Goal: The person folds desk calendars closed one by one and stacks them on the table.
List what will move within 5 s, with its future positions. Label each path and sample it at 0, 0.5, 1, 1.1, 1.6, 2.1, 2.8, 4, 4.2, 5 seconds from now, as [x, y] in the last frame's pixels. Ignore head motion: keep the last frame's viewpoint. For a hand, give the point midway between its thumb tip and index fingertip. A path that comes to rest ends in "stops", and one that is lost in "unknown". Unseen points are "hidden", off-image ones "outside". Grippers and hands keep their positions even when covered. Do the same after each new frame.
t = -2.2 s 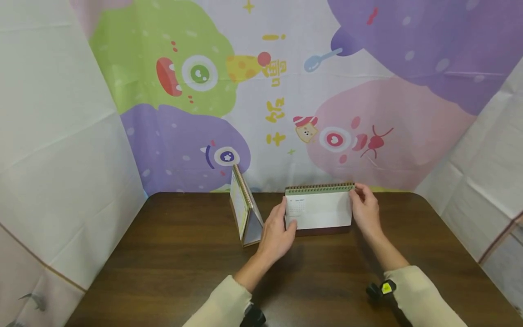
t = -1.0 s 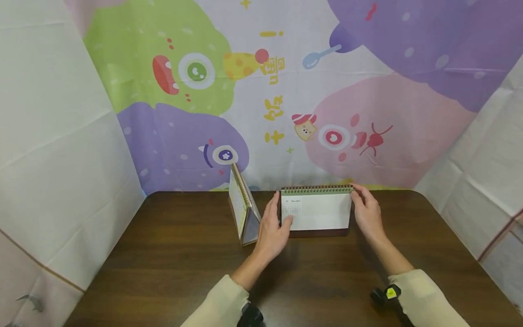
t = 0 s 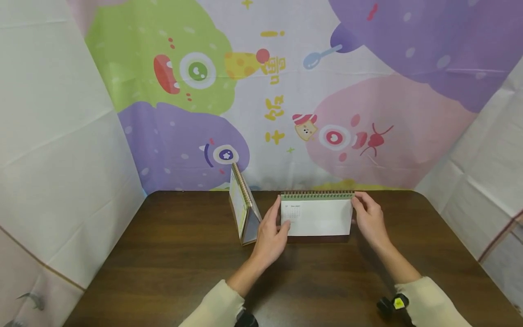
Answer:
desk calendar with brown stand: [316, 216] [315, 222] [315, 223] [315, 223] [313, 224] [313, 226] [313, 226] [309, 248] [309, 251] [310, 263]
left hand: [281, 205] [276, 210] [276, 207] [276, 207] [275, 205] [274, 203] [273, 208] [269, 224] [269, 227] [271, 240]
right hand: [345, 195] [344, 199] [346, 198] [345, 197] [342, 196] [340, 195] [338, 198] [331, 214] [329, 217] [326, 229]

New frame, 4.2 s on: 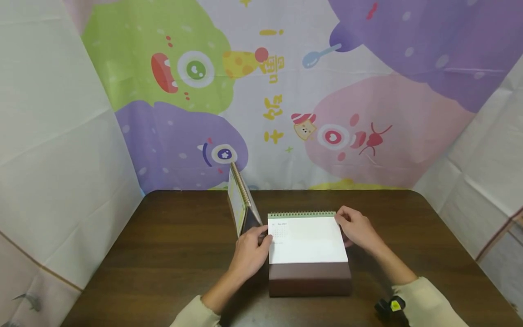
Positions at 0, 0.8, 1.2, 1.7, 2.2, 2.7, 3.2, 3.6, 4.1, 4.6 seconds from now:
desk calendar with brown stand: [308, 251] [308, 262] [309, 264] [308, 264] [308, 265] [307, 266] [303, 266] stops
left hand: [267, 227] [269, 239] [268, 247] [271, 243] [271, 237] [282, 245] [286, 254] [287, 257] stops
right hand: [328, 216] [324, 228] [324, 229] [325, 228] [316, 225] [304, 237] [297, 253] [297, 257] stops

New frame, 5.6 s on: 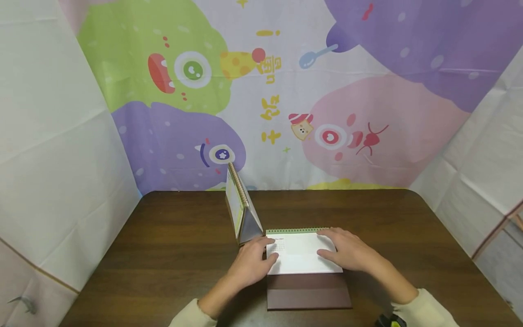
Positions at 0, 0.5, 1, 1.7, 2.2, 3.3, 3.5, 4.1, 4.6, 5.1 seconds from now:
desk calendar with brown stand: [306, 266] [306, 266] [307, 263] [306, 261] [315, 257] [356, 246] [362, 246] [369, 243] stops
left hand: [274, 242] [272, 243] [275, 240] [276, 241] [285, 236] [325, 227] [334, 227] [345, 226] stops
right hand: [311, 239] [310, 239] [310, 235] [309, 233] [316, 228] [348, 218] [354, 216] [361, 211] stops

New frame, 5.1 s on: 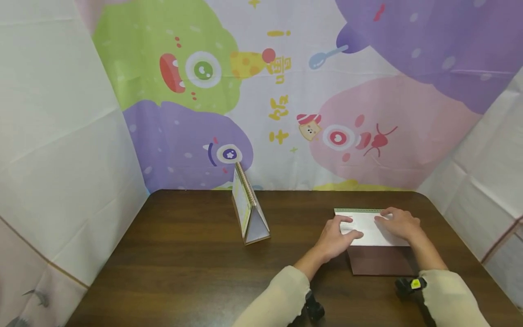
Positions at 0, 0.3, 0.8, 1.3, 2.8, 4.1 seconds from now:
left hand: [351, 223] [351, 225] [349, 225] [340, 215] [300, 216] [246, 192]
right hand: [369, 213] [370, 213] [370, 210] [370, 200] [315, 204] [280, 215]

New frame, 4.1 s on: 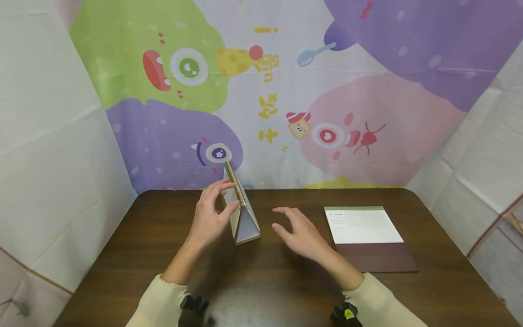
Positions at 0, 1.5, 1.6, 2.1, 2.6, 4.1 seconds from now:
left hand: [235, 191] [225, 164] [227, 162] [232, 163] stops
right hand: [270, 215] [254, 227] [253, 227] [251, 228] [250, 229] [258, 208]

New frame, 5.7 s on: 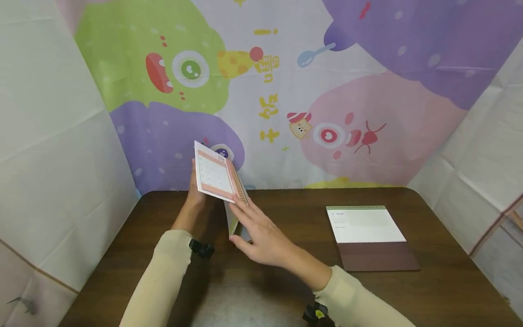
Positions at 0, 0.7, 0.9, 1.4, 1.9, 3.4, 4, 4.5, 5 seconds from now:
desk calendar with gray and tan stand: [235, 195] [232, 195] [232, 197] [234, 201] [239, 201] [243, 207] stops
right hand: [230, 217] [229, 224] [230, 225] [232, 226] [231, 224] [250, 229] stops

